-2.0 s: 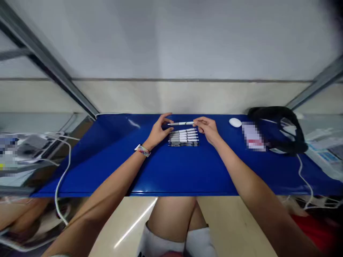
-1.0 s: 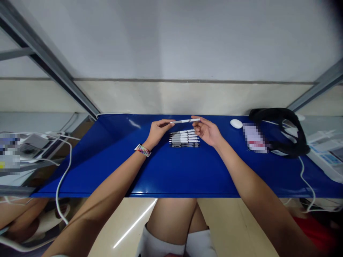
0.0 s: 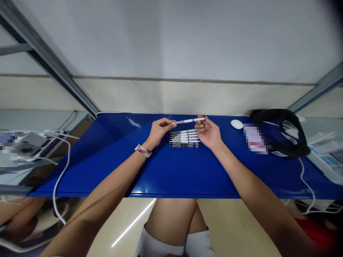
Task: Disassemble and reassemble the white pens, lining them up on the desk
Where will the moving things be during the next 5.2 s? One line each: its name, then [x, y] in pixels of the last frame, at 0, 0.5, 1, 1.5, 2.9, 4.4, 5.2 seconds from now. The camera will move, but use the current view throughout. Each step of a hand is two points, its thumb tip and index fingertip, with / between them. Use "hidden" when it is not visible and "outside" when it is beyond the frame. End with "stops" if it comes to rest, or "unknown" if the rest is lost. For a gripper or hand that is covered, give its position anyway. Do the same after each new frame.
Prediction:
white pen with grey grip: [188, 121] [187, 120] [187, 120] [188, 121] [188, 121] [188, 120] [185, 129]
right hand: [203, 116]/[199, 117] [202, 117]/[198, 117] [203, 118]/[199, 118] [204, 118]/[200, 118] [204, 120]/[201, 118] [206, 112]/[198, 115] [196, 126]/[192, 128]

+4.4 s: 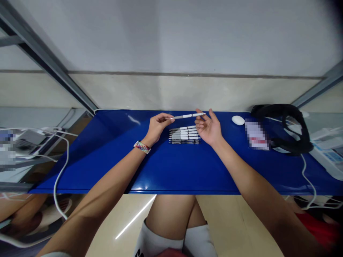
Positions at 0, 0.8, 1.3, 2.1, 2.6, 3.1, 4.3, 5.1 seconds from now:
white pen with grey grip: [188, 116] [185, 125] stops
dark translucent pen: [184, 143] [184, 143] [184, 143] [184, 143] [181, 146] [182, 156] [184, 128] [184, 123]
left hand: [175, 120]/[173, 118] [174, 127]/[175, 127] [174, 126]/[175, 128] [177, 123]/[181, 127] [173, 121]/[177, 126] [172, 121]/[176, 126] [183, 128]/[183, 127] [177, 123]/[179, 124]
right hand: [207, 108]/[198, 111] [196, 122]/[192, 125] [196, 124]/[193, 127] [189, 129]/[185, 127] [181, 143]/[183, 148] [180, 155]/[184, 151] [190, 126]/[189, 127] [196, 121]/[196, 121]

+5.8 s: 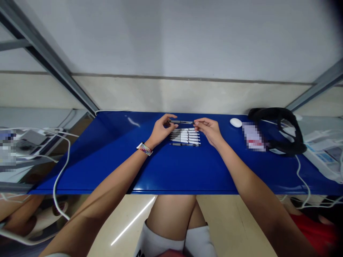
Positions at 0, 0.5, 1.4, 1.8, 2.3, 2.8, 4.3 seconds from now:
left hand: [178, 124]/[177, 121] [178, 125]/[176, 121] [174, 121]/[173, 120] [170, 119]/[171, 116] [170, 120]/[172, 117] [176, 121]/[174, 128] [178, 126]/[178, 125]
right hand: [194, 123]/[194, 121] [195, 123]/[195, 122] [199, 120]/[198, 120] [203, 119]/[203, 119] [204, 119]/[204, 118] [196, 123]/[197, 121] [197, 122]/[197, 122]

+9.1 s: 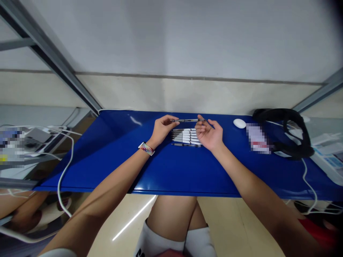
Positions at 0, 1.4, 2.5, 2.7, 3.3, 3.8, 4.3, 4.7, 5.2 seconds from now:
left hand: [180, 123]/[178, 120] [182, 124]/[180, 122] [182, 124]/[180, 122] [182, 125]/[180, 122] [181, 124]/[180, 122] [181, 124]/[180, 122] [181, 124]/[179, 121] [178, 122]/[179, 120] [175, 127]/[180, 127]
right hand: [207, 120]/[202, 116] [205, 123]/[205, 119] [206, 124]/[205, 120] [206, 123]/[205, 119] [205, 123]/[205, 120] [206, 120]/[204, 117] [205, 118]/[200, 116] [198, 122]/[196, 121] [198, 126]/[194, 127]

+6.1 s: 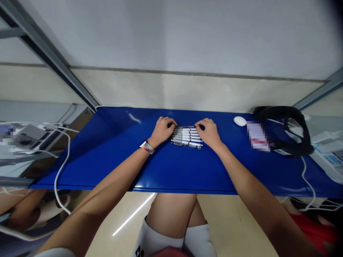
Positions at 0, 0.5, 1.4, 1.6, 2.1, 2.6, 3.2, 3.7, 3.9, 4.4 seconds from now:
dark translucent pen: [186, 146] [186, 146] [186, 146] [183, 146] [184, 154] [186, 134] [189, 121] stops
left hand: [173, 125]/[178, 128] [178, 120]/[183, 122] [170, 115]/[174, 120] [170, 115]/[175, 120] [171, 115]/[175, 119] [171, 113]/[177, 120] [183, 122]/[183, 120] [179, 118]/[177, 126] [175, 113]/[174, 128] [182, 123]/[181, 118]
right hand: [196, 125]/[194, 128] [193, 125]/[190, 121] [183, 142]/[183, 147] [181, 145]/[181, 149] [182, 154]/[187, 152] [185, 140]/[187, 139] [198, 119]/[197, 122] [198, 121]/[197, 119] stops

